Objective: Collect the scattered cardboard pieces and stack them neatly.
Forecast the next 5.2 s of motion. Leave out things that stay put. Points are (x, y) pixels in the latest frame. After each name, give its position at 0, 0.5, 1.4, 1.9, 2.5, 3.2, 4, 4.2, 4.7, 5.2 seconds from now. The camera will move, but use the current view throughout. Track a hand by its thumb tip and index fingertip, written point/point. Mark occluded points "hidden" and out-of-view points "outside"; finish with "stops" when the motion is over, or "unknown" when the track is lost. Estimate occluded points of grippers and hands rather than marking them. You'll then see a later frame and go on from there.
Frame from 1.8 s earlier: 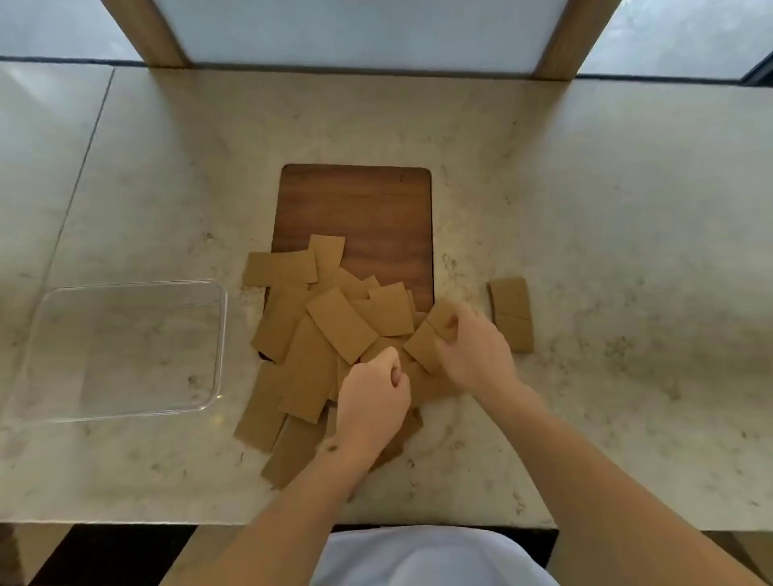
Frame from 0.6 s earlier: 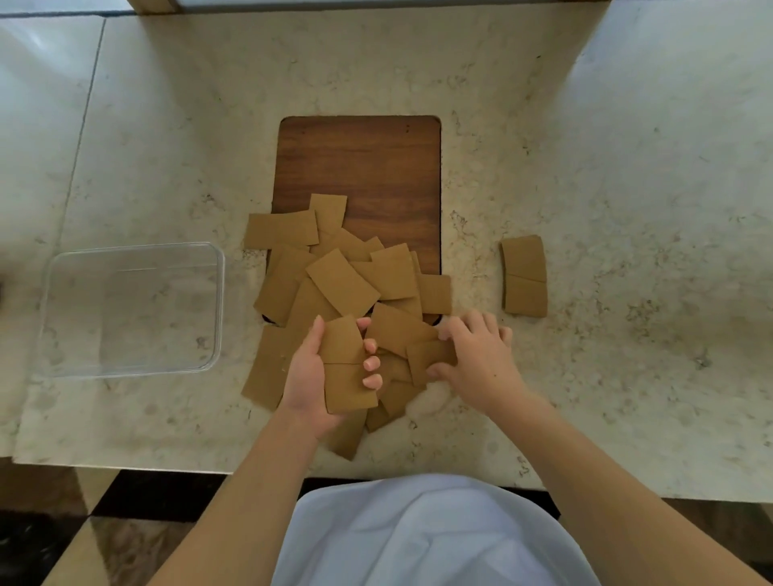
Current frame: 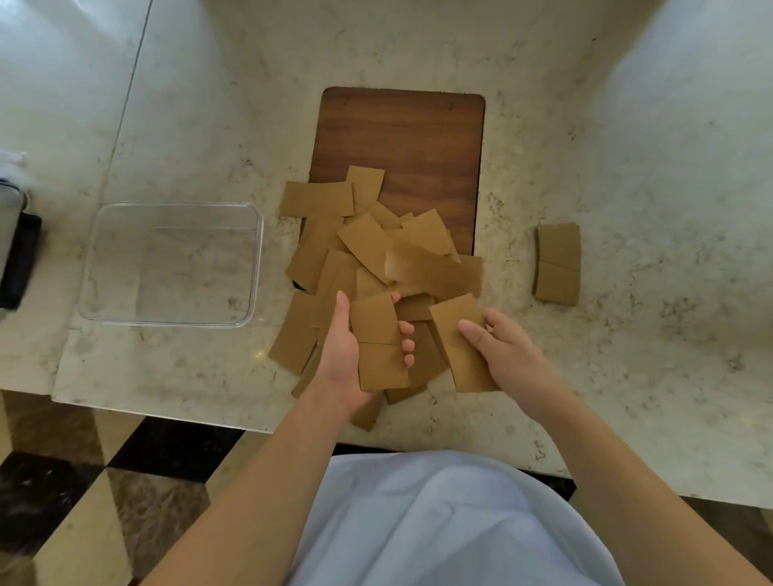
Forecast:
stack of brown cardboard pieces: (379, 343) (394, 347) (389, 324) (372, 323) (386, 333) (377, 318) (357, 329) (363, 339) (389, 341) (363, 319)
brown cardboard piece: (465, 342) (437, 343) hidden hidden hidden hidden hidden hidden hidden hidden
brown cardboard piece: (429, 271) (429, 271) (395, 246) (364, 247) (329, 274) hidden hidden hidden hidden hidden
brown cardboard piece: (368, 245) (368, 245) (368, 245) (368, 245) (368, 245) (368, 245) (385, 260) (409, 322) (395, 334) hidden
brown cardboard piece: hidden hidden hidden hidden hidden hidden hidden (385, 244) (385, 244) (404, 246)
left hand: (347, 290)/(407, 300) (368, 291)/(434, 308) (355, 270)/(411, 271) (337, 275)/(397, 278) (358, 268)/(393, 265) (362, 265)/(396, 268) (346, 278)/(379, 288) (356, 282)/(392, 293) (389, 265)/(440, 289) (333, 265)/(379, 267)
right hand: (460, 322)/(453, 332) (448, 324)/(427, 324) (415, 285)/(430, 240) (383, 294)/(418, 272) (361, 319)/(408, 301) (408, 256)/(403, 215) (388, 246)/(385, 243) (386, 293)/(386, 295) (367, 316)/(371, 273) (415, 261)/(417, 220)

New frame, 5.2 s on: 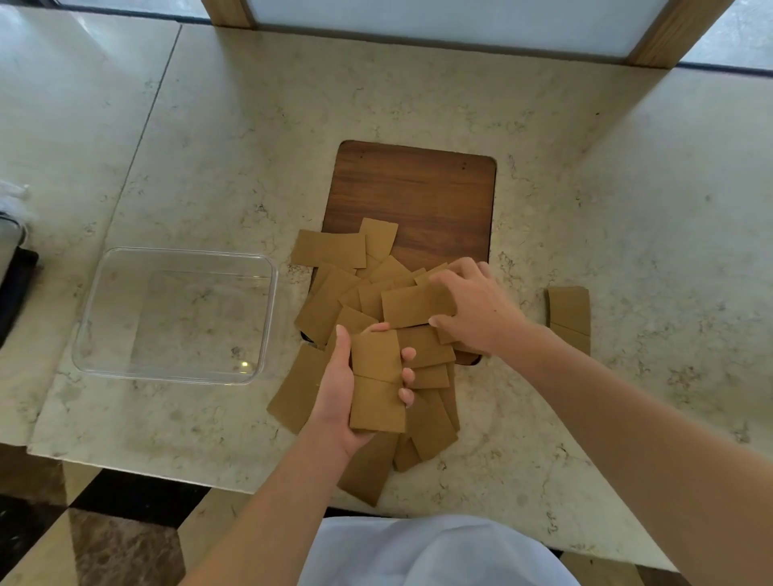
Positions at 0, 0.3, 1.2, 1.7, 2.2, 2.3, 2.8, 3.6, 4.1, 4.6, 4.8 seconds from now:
stack of brown cardboard pieces: (377, 381) (374, 380) (401, 400) (390, 388) (376, 379) (373, 391) (365, 388) (359, 423) (320, 408) (315, 427) (307, 432)
brown cardboard piece: (418, 303) (412, 304) (405, 406) hidden hidden hidden hidden hidden hidden hidden hidden
brown cardboard piece: (442, 301) (442, 301) (442, 301) (447, 297) (407, 319) (378, 345) hidden hidden hidden hidden hidden
brown cardboard piece: (425, 347) (425, 347) (425, 347) (425, 347) (415, 346) (413, 346) (403, 345) (408, 410) hidden hidden hidden
brown cardboard piece: (368, 471) (368, 471) (368, 471) (368, 471) (368, 471) (368, 471) (368, 471) (368, 471) (368, 471) (357, 488) (365, 473)
left hand: (348, 323)/(395, 327) (347, 324)/(392, 327) (391, 338)/(433, 333) (377, 336)/(402, 328) (334, 325)/(386, 324) (346, 328)/(399, 333) (327, 334)/(365, 339) (341, 342)/(406, 361) (314, 367)/(355, 368) (290, 372)/(314, 380) (286, 373)/(314, 381)
right hand: (428, 318)/(431, 276) (417, 330)/(419, 281) (433, 405)/(377, 364) (432, 325)/(472, 304) (395, 347)/(423, 328) (372, 373)/(391, 338) (383, 357)/(406, 314) (400, 372)/(402, 370) (398, 387)/(400, 374) (368, 456)/(381, 428) (372, 442)/(373, 428)

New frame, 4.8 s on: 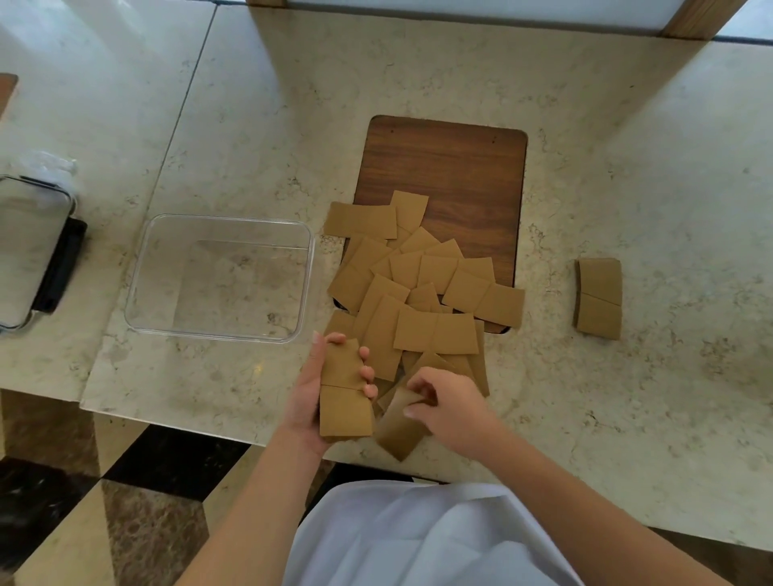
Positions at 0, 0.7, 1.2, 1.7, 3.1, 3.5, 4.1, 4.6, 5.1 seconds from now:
stack of brown cardboard pieces: (344, 388) (412, 394) (404, 429) (365, 457) (432, 404) (429, 397) (398, 400) (387, 402) (404, 412)
brown cardboard piece: (405, 420) (458, 337) (412, 419) hidden hidden hidden hidden hidden hidden
brown cardboard piece: hidden hidden hidden (421, 383) (441, 368) (458, 359) hidden hidden hidden
brown cardboard piece: (435, 331) (435, 331) (435, 331) (435, 331) (435, 331) (434, 331) (433, 330) (429, 320) (414, 398)
left hand: (324, 332)/(350, 340) (429, 349)/(423, 333) (420, 360)/(457, 381) (388, 424)/(397, 404) (416, 324)/(449, 343) (410, 317)/(451, 334) (386, 331)/(423, 344) (390, 342)/(423, 356) (415, 358)/(447, 360)
right hand: (404, 402)/(405, 390) (439, 341)/(475, 312) (413, 392)/(394, 352) (425, 368)/(443, 335) (446, 387)/(433, 368) (452, 363)/(458, 330) (434, 349)/(446, 311) (424, 348)/(439, 307) (433, 417)/(404, 332)

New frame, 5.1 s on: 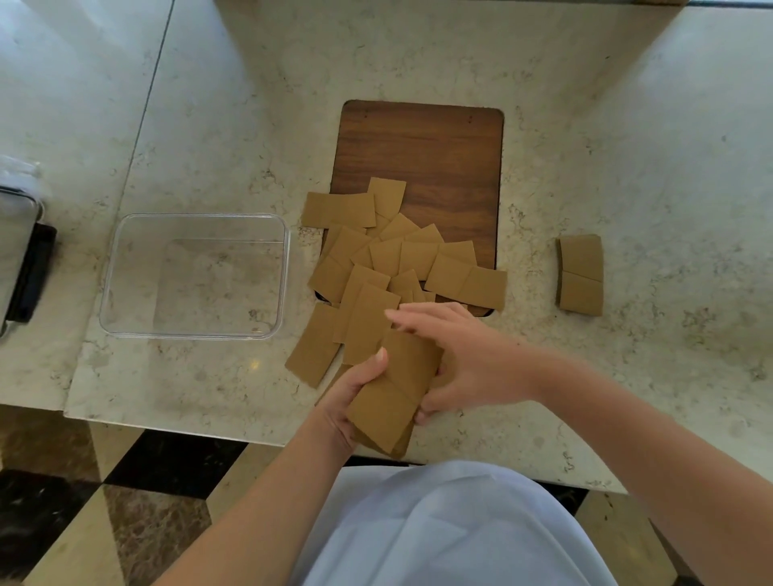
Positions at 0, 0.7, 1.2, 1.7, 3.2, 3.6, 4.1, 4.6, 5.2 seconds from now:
stack of brown cardboard pieces: (389, 401) (360, 389) (392, 413) (394, 387) (366, 385) (390, 415) (348, 393) (366, 399) (412, 421)
brown cardboard piece: (434, 367) (422, 355) (408, 419) hidden hidden hidden hidden hidden hidden
brown cardboard piece: hidden (422, 397) hidden hidden (430, 374) (390, 407) hidden hidden hidden
brown cardboard piece: hidden hidden hidden hidden (412, 402) (412, 402) (412, 402) (425, 389) (507, 459)
brown cardboard piece: hidden (451, 320) (451, 320) (451, 320) (451, 320) (451, 320) (451, 320) (459, 345) (455, 359)
left hand: (396, 347)/(431, 347) (366, 341)/(377, 332) (412, 367)/(434, 360) (395, 337)/(426, 341) (364, 333)/(384, 330) (386, 360)/(432, 361) (341, 349)/(363, 339) (358, 348)/(372, 348) (432, 357)/(462, 366)
right hand: (417, 405)/(384, 321) (430, 368)/(433, 365) (393, 390)/(393, 360) (384, 433)/(387, 315) (439, 345)/(425, 349) (374, 359)/(369, 341) (416, 371)/(438, 349) (422, 365)/(440, 368) (440, 409)/(433, 382)

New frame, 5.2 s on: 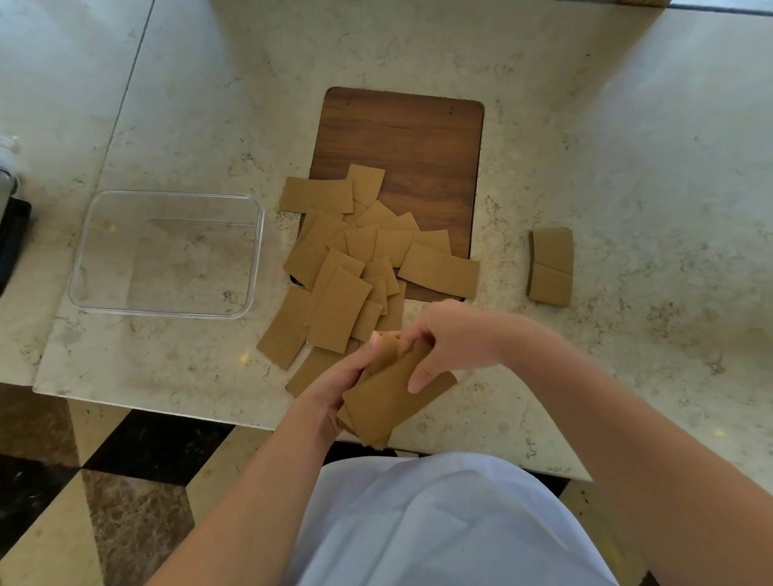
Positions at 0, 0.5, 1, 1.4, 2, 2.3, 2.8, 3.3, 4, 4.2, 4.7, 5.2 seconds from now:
stack of brown cardboard pieces: (372, 399) (354, 392) (346, 384) (375, 358) (376, 323) (369, 303) (372, 305) (396, 341) (403, 352) (410, 341) (407, 350) (373, 323)
brown cardboard piece: (417, 341) (414, 352) (420, 355) (397, 324) (373, 303) hidden hidden hidden hidden hidden hidden hidden
brown cardboard piece: (438, 271) (438, 271) (438, 271) (438, 271) (438, 271) (431, 267) (448, 258) (407, 329) hidden hidden hidden hidden
left hand: (392, 336)/(426, 348) (364, 349)/(368, 341) (351, 332)/(361, 338) (374, 302)/(379, 298) (383, 299)/(386, 274) (359, 253)/(374, 253) (359, 251)/(388, 253) (394, 291)/(426, 297) (411, 280)/(448, 289) (418, 291)/(449, 304) (417, 315)/(439, 311) (365, 285)/(383, 270)
right hand: (401, 389)/(397, 363) (411, 345)/(447, 322) (431, 346)/(443, 336) (426, 333)/(407, 339) (379, 315)/(393, 376) (435, 278)/(461, 251) (452, 260)/(445, 248) (384, 302)/(405, 294) (392, 400)/(387, 270) (404, 393)/(392, 281) (394, 314)/(408, 254) (416, 244)/(444, 234)

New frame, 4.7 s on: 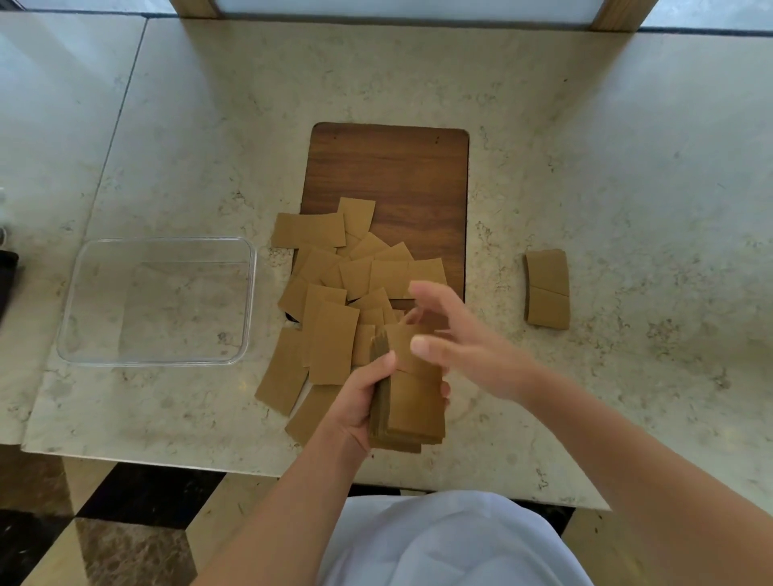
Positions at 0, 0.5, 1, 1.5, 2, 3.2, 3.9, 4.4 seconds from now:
stack of brown cardboard pieces: (408, 387) (372, 361) (389, 370) (345, 401) (296, 408) (378, 426) (379, 409) (392, 396)
brown cardboard piece: (408, 275) (403, 277) (402, 349) hidden hidden hidden hidden hidden
brown cardboard piece: hidden hidden hidden hidden (342, 338) (412, 383) (413, 360) (396, 388)
left hand: (417, 352)/(438, 343) (362, 323)/(379, 305) (389, 318)/(422, 327) (340, 368)/(354, 341) (280, 366)/(304, 351) (403, 375)/(426, 361) (396, 352)/(428, 344) (391, 356)/(423, 346)
right hand: (394, 358)/(404, 288) (410, 273)/(438, 261) (406, 302)/(394, 293) (373, 313)/(375, 302) (331, 334)/(357, 316) (414, 351)/(409, 366) (447, 340)/(410, 310) (397, 351)/(394, 317)

